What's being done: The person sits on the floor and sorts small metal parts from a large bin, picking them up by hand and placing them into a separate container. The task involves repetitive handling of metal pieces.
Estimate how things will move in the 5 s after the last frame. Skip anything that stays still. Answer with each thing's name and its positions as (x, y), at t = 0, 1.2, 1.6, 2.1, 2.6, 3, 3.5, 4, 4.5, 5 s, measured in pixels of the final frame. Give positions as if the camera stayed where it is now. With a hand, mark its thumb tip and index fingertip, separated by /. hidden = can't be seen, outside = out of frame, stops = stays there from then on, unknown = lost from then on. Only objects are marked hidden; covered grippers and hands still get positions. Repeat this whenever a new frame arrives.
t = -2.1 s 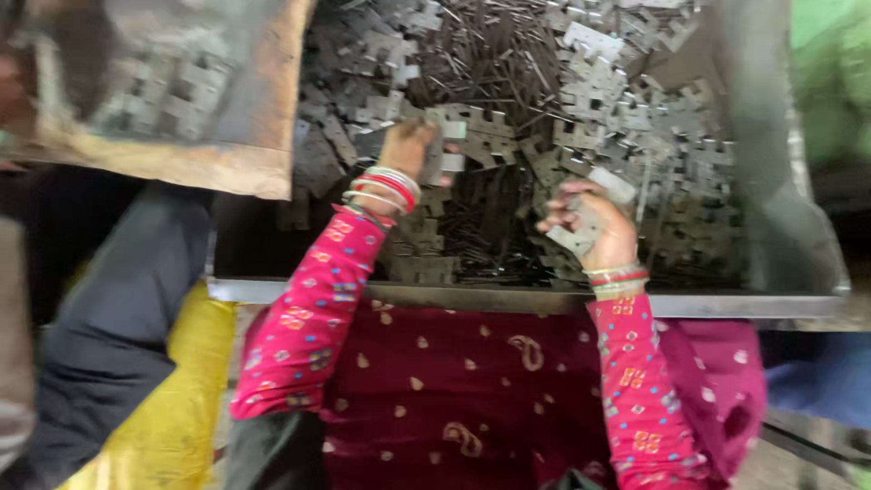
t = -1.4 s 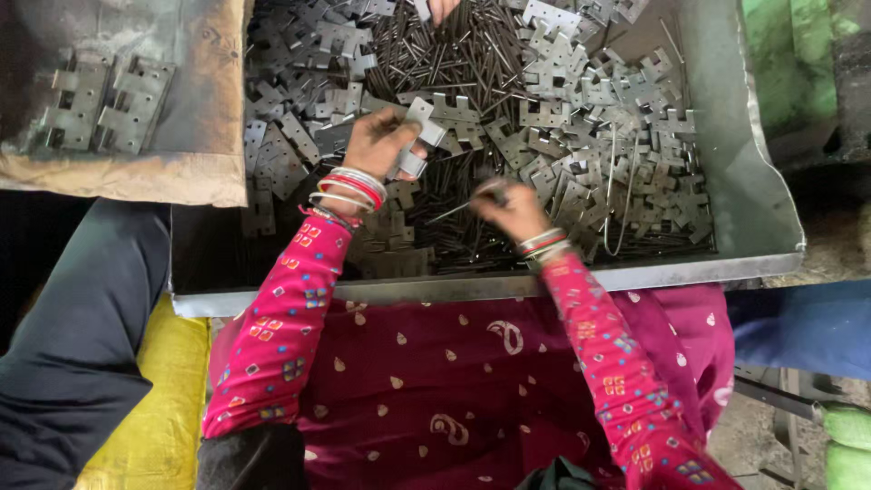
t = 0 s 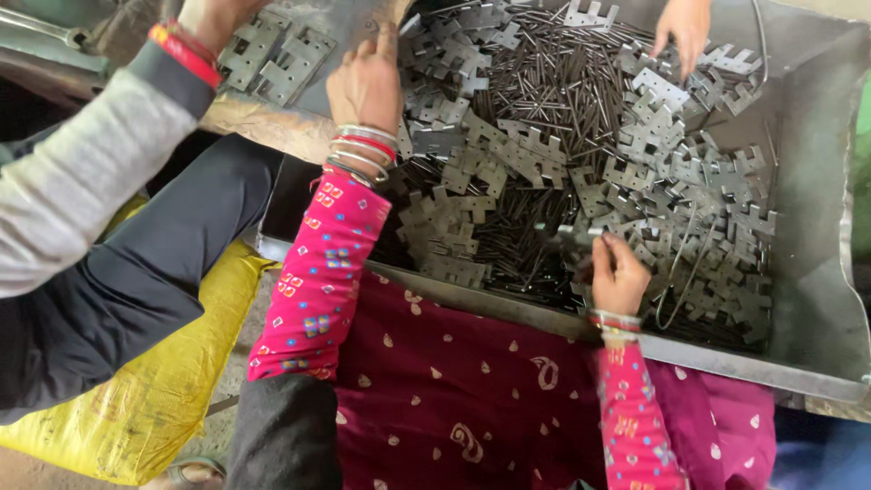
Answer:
notched steel hinge leaf: (572, 237) (661, 244) (616, 240) (537, 184) (597, 202) (576, 207) (491, 92) (248, 56) (276, 57) (276, 57)
notched steel hinge leaf: hidden hidden hidden (509, 124) (501, 122) (568, 208) (485, 94) (246, 58) (273, 59) (273, 59)
notched steel hinge leaf: hidden hidden hidden hidden hidden hidden hidden (577, 223) (566, 213) (702, 253)
left hand: (382, 65)/(384, 18) (485, 181)/(482, 183) (476, 190)/(473, 191) (497, 84)/(506, 103) (507, 108)/(505, 109) (568, 230)/(559, 195) (464, 127)/(473, 88) (284, 51)/(270, 16) (470, 162)/(467, 164) (490, 193)/(497, 183)
right hand: (597, 243)/(599, 238) (655, 277)/(658, 253) (611, 250)/(619, 227) (504, 190)/(518, 188) (588, 202)/(584, 201) (592, 199)/(554, 199) (566, 230)/(578, 226) (571, 245)/(584, 233) (598, 215)/(597, 210) (696, 245)/(693, 231)

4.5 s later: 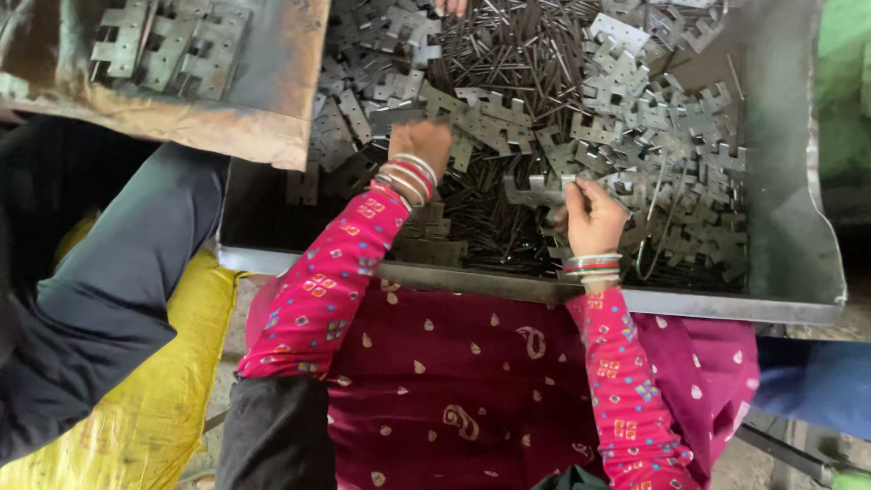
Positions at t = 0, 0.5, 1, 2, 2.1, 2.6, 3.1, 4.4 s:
notched steel hinge leaf: (539, 191) (677, 220) (505, 163) (540, 177) (524, 166) (267, 11) (192, 56) hidden
notched steel hinge leaf: hidden hidden (468, 131) (535, 175) (521, 163) (264, 14) (189, 59) hidden
notched steel hinge leaf: hidden hidden hidden hidden hidden hidden (572, 183) (528, 176)
left hand: (437, 147)/(434, 149) (462, 176)/(468, 165) (481, 133)/(482, 118) (515, 196)/(523, 172) (502, 177)/(509, 152) (277, 38)/(268, 2) (404, 88)/(382, 74) (470, 92)/(465, 99)
right hand: (571, 189)/(570, 184) (671, 213)/(666, 199) (492, 174)/(513, 177) (545, 192)/(529, 185) (537, 200)/(526, 191) (563, 197)/(585, 191) (569, 195)/(582, 181) (521, 187)/(535, 187)

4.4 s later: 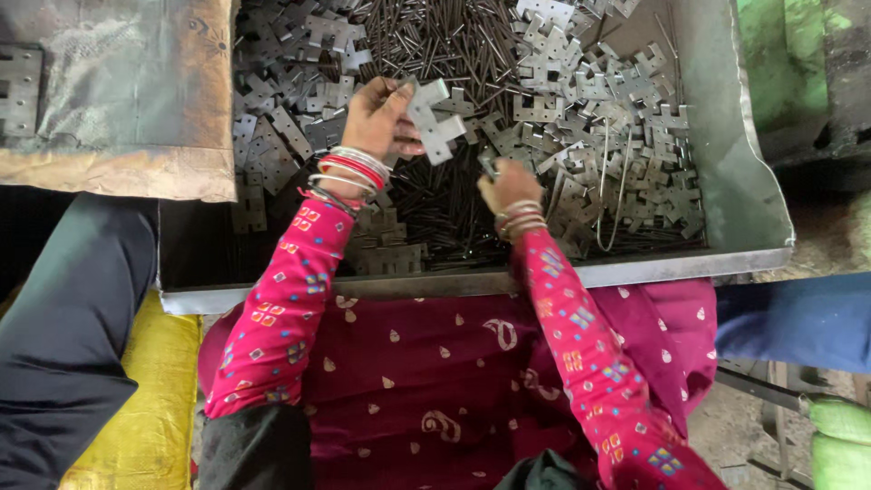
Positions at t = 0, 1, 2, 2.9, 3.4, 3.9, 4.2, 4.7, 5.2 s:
notched steel hinge leaf: (489, 165) (257, 33) (95, 103) (95, 103) (95, 103) (95, 103) (95, 103) hidden hidden
notched steel hinge leaf: (431, 120) (253, 36) (93, 106) (93, 106) (93, 106) (93, 106) (93, 106) hidden hidden
notched steel hinge leaf: hidden (508, 181) (564, 157) (440, 200) (524, 215) (517, 209) (490, 178) (413, 116) (132, 65)
notched steel hinge leaf: hidden hidden hidden hidden (385, 122) (451, 130) (484, 181) (409, 119) (129, 68)
left hand: (409, 90)/(406, 97) (250, 68)/(250, 69) (408, 163)/(411, 138) (387, 117)/(379, 107) (407, 152)/(396, 132) (448, 122)/(453, 126) (482, 211)/(471, 188) (392, 138)/(393, 115) (156, 81)/(124, 45)
right hand: (483, 176)/(497, 174) (506, 191)/(518, 173) (571, 183)/(557, 161) (429, 208)/(433, 189) (522, 187)/(516, 186) (517, 185)/(506, 180) (507, 167)/(468, 183) (502, 166)/(515, 150) (553, 148)/(554, 148)

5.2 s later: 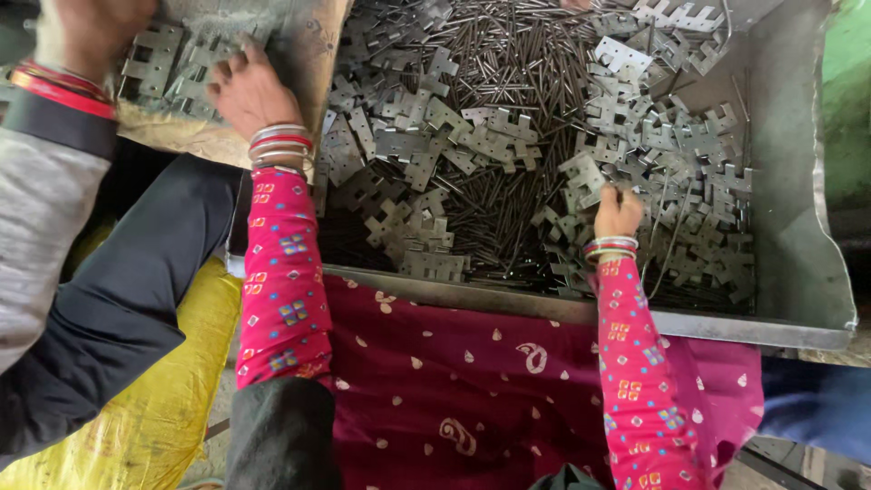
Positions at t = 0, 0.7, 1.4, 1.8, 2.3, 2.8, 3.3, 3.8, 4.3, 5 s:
notched steel hinge leaf: (240, 57) (256, 76) hidden hidden hidden hidden hidden hidden hidden hidden
notched steel hinge leaf: (237, 60) (254, 78) hidden hidden hidden hidden hidden hidden hidden hidden
notched steel hinge leaf: (588, 180) (595, 216) (468, 184) (569, 207) (524, 190) (501, 133) (376, 108) (253, 83) stops
notched steel hinge leaf: hidden hidden (466, 138) (490, 136) (519, 188) (497, 134) (373, 109) (251, 86) stops
notched steel hinge leaf: hidden hidden hidden hidden hidden hidden (548, 216) (609, 213) (482, 204) (547, 221)
notched steel hinge leaf: hidden hidden hidden hidden hidden hidden hidden hidden (438, 140) (527, 170)
left hand: (261, 74)/(242, 40) (425, 172)/(422, 166) (461, 134)/(462, 125) (486, 122)/(492, 118) (510, 188)/(512, 181) (471, 155)/(474, 137) (285, 62)/(270, 45) (447, 181)/(446, 183) (439, 163)/(435, 159) (524, 172)/(522, 159)
right hand: (609, 188)/(609, 188) (603, 214)/(593, 198) (464, 212)/(472, 189) (587, 178)/(574, 179) (582, 185)/(554, 192) (536, 217)/(559, 204) (575, 207)/(574, 196) (610, 201)/(602, 188) (482, 214)/(494, 211) (564, 195)/(545, 200)

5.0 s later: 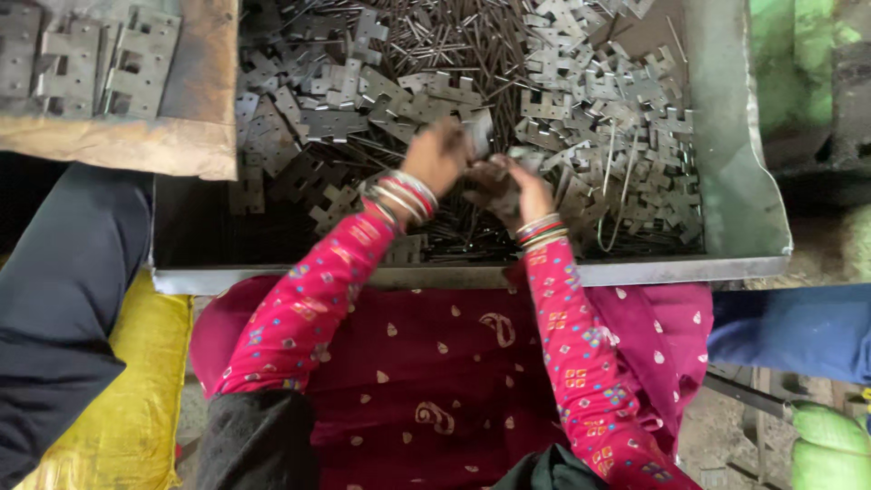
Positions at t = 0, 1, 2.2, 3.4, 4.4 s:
notched steel hinge leaf: hidden hidden (526, 173) (480, 160) (87, 64)
notched steel hinge leaf: hidden hidden hidden (473, 163) (83, 67)
left hand: (471, 139)/(467, 124) (161, 25)/(149, 24) (382, 168)/(380, 168) (480, 180)/(469, 156) (151, 39)/outside
right hand: (515, 159)/(497, 166) (521, 195)/(538, 174) (514, 175)/(504, 154) (493, 155)/(473, 167) (523, 149)/(528, 138)

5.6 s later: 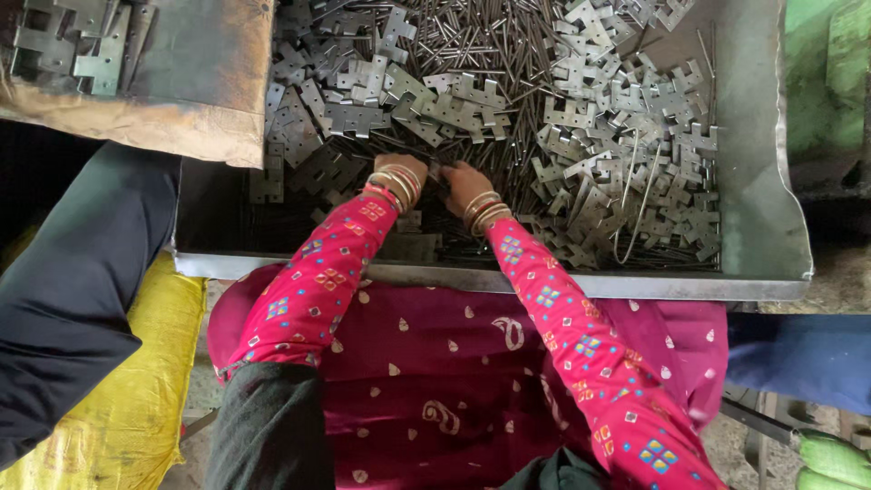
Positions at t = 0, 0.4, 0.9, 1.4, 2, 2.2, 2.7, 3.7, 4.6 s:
notched steel hinge leaf: (438, 173) (474, 180) (426, 189) (521, 195) (485, 155) (475, 131) (145, 23) (148, 40) (148, 40)
notched steel hinge leaf: hidden (419, 128) (430, 107) (474, 145) (481, 157) (471, 132) (142, 26) (145, 42) (145, 42)
notched steel hinge leaf: hidden hidden hidden hidden hidden hidden (552, 164) (487, 187) (548, 186)
left hand: (410, 184)/(408, 182) (431, 135)/(425, 127) (441, 102)/(435, 83) (499, 150)/(487, 144) (472, 164)/(478, 146) (454, 145)/(457, 124) (180, 41)/outside (404, 165)/(401, 159) (456, 133)/(458, 105)
right hand: (448, 195)/(442, 174) (463, 198)/(468, 184) (440, 200)/(435, 188) (539, 169)/(520, 168) (532, 168)/(547, 160) (537, 172)/(552, 168) (551, 170)/(553, 168) (478, 195)/(480, 184) (563, 166)/(544, 156)

